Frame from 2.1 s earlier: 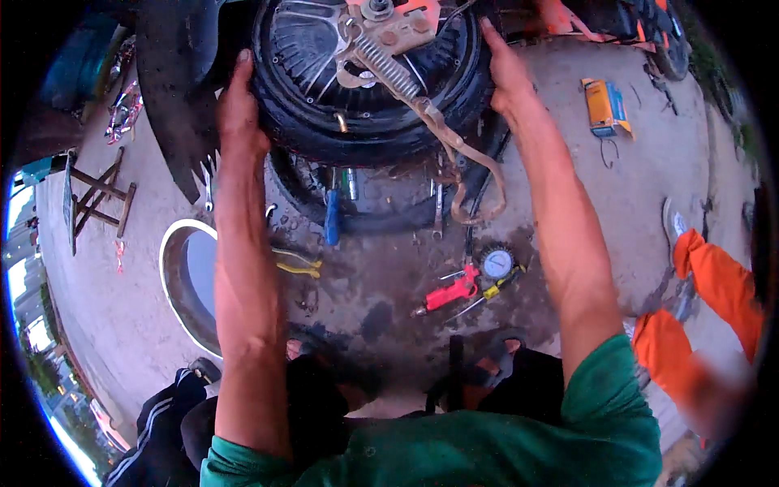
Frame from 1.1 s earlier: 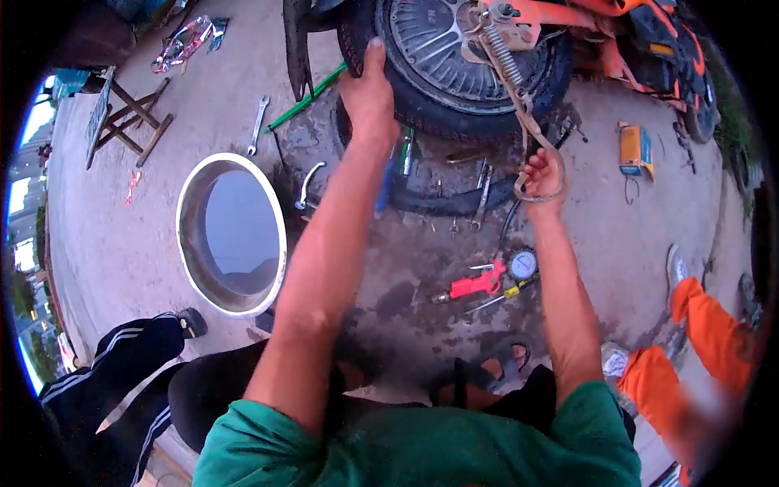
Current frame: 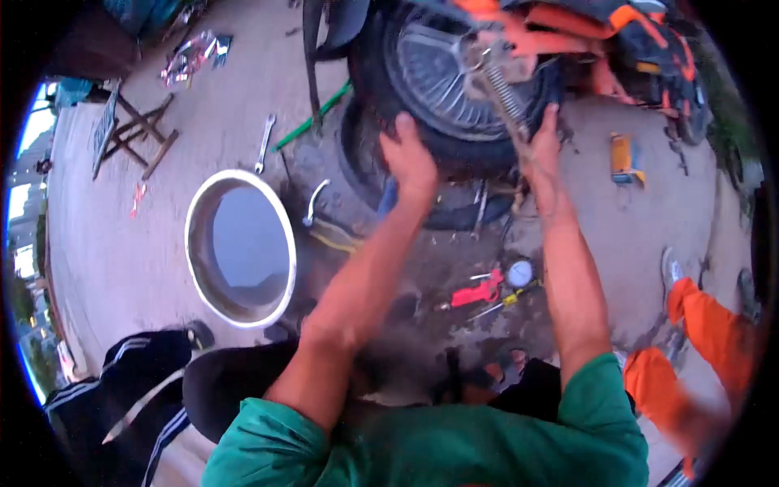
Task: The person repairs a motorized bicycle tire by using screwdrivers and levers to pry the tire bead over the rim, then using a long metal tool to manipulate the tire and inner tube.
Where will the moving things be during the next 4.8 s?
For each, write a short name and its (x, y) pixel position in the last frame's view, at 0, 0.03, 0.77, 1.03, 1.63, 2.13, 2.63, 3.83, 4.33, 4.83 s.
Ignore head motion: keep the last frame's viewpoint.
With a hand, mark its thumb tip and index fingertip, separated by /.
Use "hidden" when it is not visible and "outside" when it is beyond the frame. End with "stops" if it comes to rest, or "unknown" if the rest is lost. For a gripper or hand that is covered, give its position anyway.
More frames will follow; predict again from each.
black scooter rear wheel with tire: (458, 73) (440, 73) (461, 68) (462, 58) (458, 67) (470, 59) (465, 59) (462, 64) stops
left hand: (398, 114)/(388, 114) (400, 112)/(391, 111) (379, 56)/(377, 69) (382, 73)/(375, 81) (392, 94)/(379, 96) (387, 71)/(382, 78) (377, 67)/(385, 72) (417, 110)/(409, 111) (380, 66)/(386, 71) (372, 60)/(367, 68)
right hand: (560, 107)/(528, 110) (558, 103)/(532, 108) (560, 92)/(544, 100) (560, 72)/(546, 91) (567, 67)/(560, 80) (599, 132)/(589, 130) (447, 131)/(452, 112) (472, 137)/(483, 133) (581, 99)/(577, 117) (559, 84)/(577, 98)

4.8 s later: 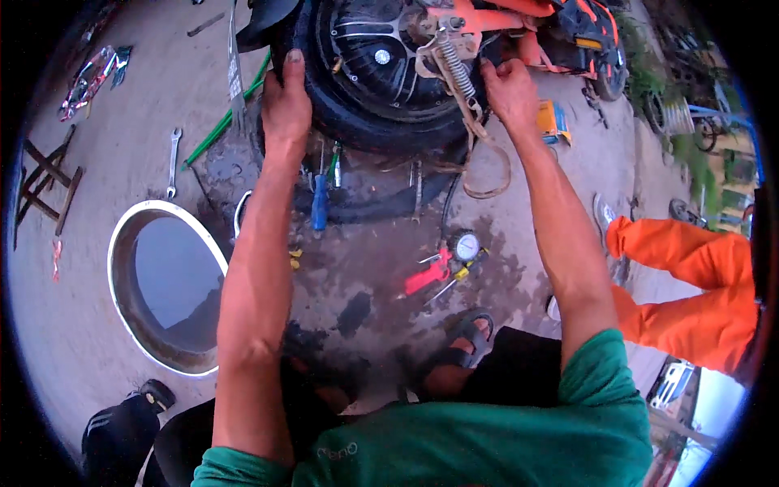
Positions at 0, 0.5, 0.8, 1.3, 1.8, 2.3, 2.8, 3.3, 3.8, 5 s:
black scooter rear wheel with tire: (387, 55) (399, 57) (392, 62) (405, 59) (405, 60) (424, 73) (420, 70) (397, 92) (383, 89) (381, 67)
left hand: (291, 54)/(279, 65) (304, 57)/(283, 65) (303, 54)/(282, 62) (347, 59)/(318, 49) (320, 41)/(317, 35) (324, 58)/(326, 44) (338, 93)/(331, 70) (353, 104)/(341, 90) (354, 102)/(355, 112) (331, 115)/(331, 116)
right hand: (483, 62)/(500, 75) (497, 49)/(474, 53) (494, 48)/(469, 48) (496, 59)/(474, 58) (503, 54)/(479, 50) (520, 46)/(485, 41) (518, 41)/(482, 37) (455, 100)/(460, 75) (380, 103)/(380, 81) (375, 102)/(383, 84)

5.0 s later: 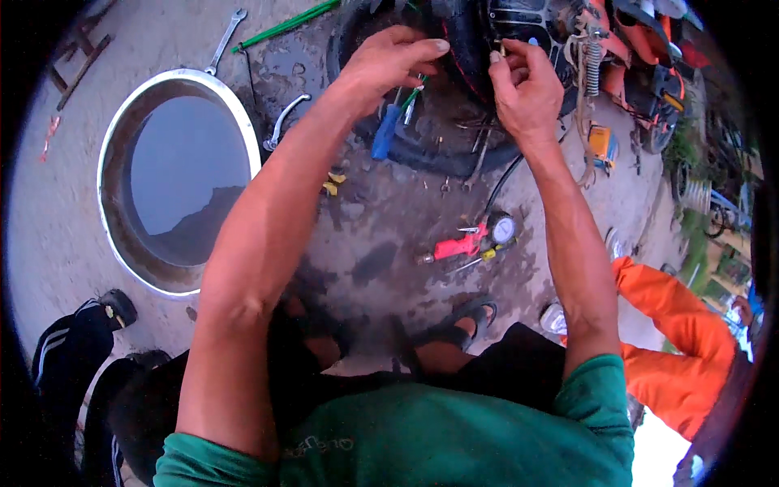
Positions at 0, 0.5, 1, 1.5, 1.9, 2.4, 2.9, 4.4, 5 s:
black scooter rear wheel with tire: (514, 30) (520, 29) (519, 28) (518, 33) (511, 36) (521, 42) (521, 38) (511, 37) (518, 50)
left hand: (450, 48)/(437, 51) outside outside (484, 64)/(461, 46) outside/(408, 7) outside outside (448, 39)/(434, 34) (366, 123)/(345, 114)
right hand: (495, 57)/(506, 46) (502, 67)/(509, 55) (502, 74)/(513, 58) (427, 166)/(434, 154) (412, 197)/(415, 185) (462, 167)/(469, 161) (482, 115)/(466, 114) (535, 96)/(498, 78) (502, 83)/(448, 81)

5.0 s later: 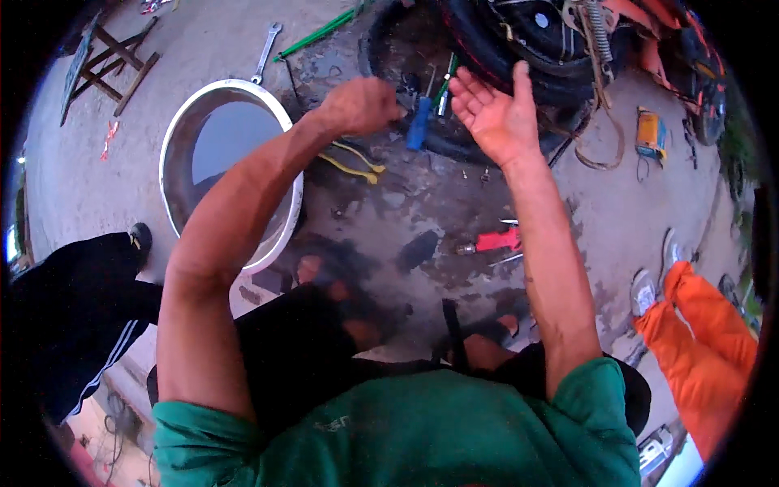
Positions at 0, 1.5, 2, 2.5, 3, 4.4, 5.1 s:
black scooter rear wheel with tire: (536, 30) (537, 35) (532, 14) (543, 16) outside (500, 0) (495, 61)
blue-handled screwdriver: (421, 117) (611, 132) outside outside (539, 91) (505, 281) (509, 294)
yellow and black screwdriver: (514, 258) (514, 258) (514, 258) (514, 258) (514, 258) (514, 258) (539, 251)
left hand: (402, 116)/(384, 110) outside (485, 11)/(442, 4) (483, 17)/(453, 17) (484, 23)/(450, 1) outside outside
right hand: (526, 65)/(475, 70) (625, 154)/(626, 121) (601, 10)/outside outside (576, 111)/(563, 82) (520, 287)/(516, 272) (553, 265)/(560, 251)

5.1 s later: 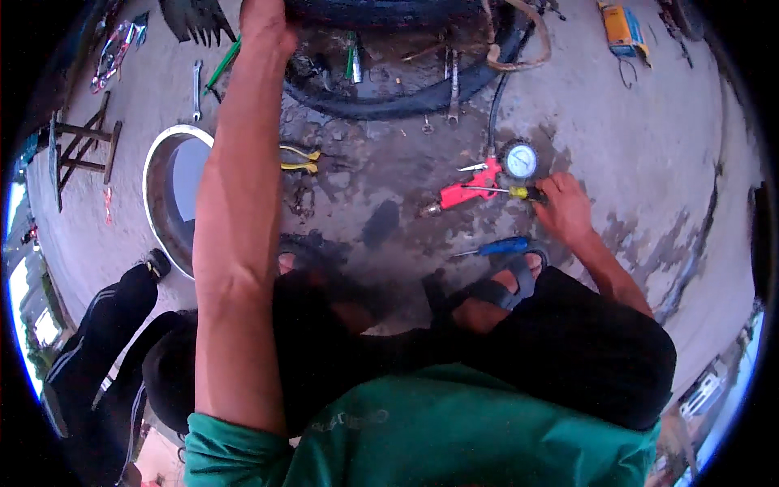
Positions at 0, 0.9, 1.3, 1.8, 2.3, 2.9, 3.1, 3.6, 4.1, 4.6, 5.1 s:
black scooter rear wheel with tire: (383, 7) outside outside outside outside outside outside outside outside outside outside
yellow and black screwdriver: (519, 192) outside outside (449, 21) (483, 48) (454, 79) (432, 81) (467, 80) (447, 79) (434, 27) outside
right hand: (544, 204)/(546, 187) (455, 9)/outside (396, 10)/outside (474, 41)/(474, 24) (502, 76)/(501, 51) (445, 112)/(465, 78) (418, 113)/(433, 82) (461, 114)/(470, 86) (439, 108)/(459, 74) (437, 51)/(451, 54) outside

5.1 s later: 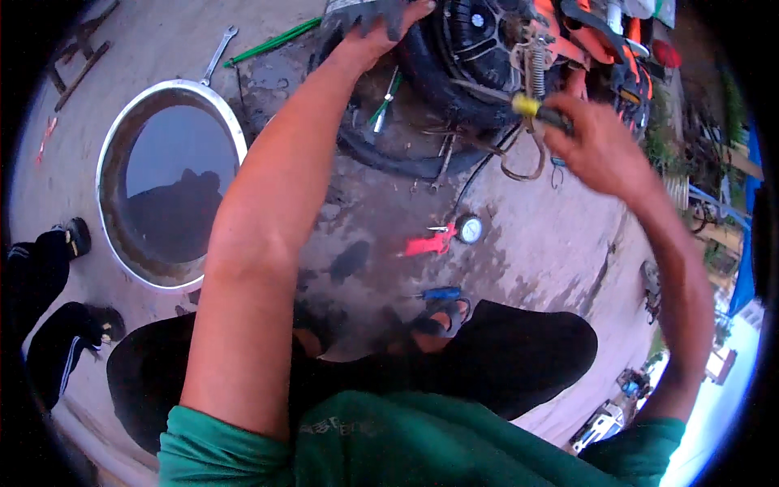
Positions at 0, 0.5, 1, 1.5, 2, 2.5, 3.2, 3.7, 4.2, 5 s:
black scooter rear wheel with tire: (477, 43) (475, 60) (476, 65) (473, 39) (475, 48) (470, 51) (479, 47) (476, 44) (467, 41) (468, 39)
yellow and black screwdriver: (526, 106) (528, 185) (514, 219) (518, 22) hidden hidden hidden outside (503, 10) (511, 12)
left hand: outside/(417, 7) outside outside (421, 11)/(386, 13) (430, 12)/(408, 3) (416, 15)/(401, 4) (449, 33)/outside (440, 26)/outside (433, 26)/outside (414, 15)/(389, 2)
right hand: (553, 127)/(554, 107) (538, 213)/(535, 192) (529, 242)/(526, 213) (550, 49)/(536, 11) outside outside outside (518, 12)/(525, 14) (514, 24)/(511, 2) (519, 19)/(514, 2)

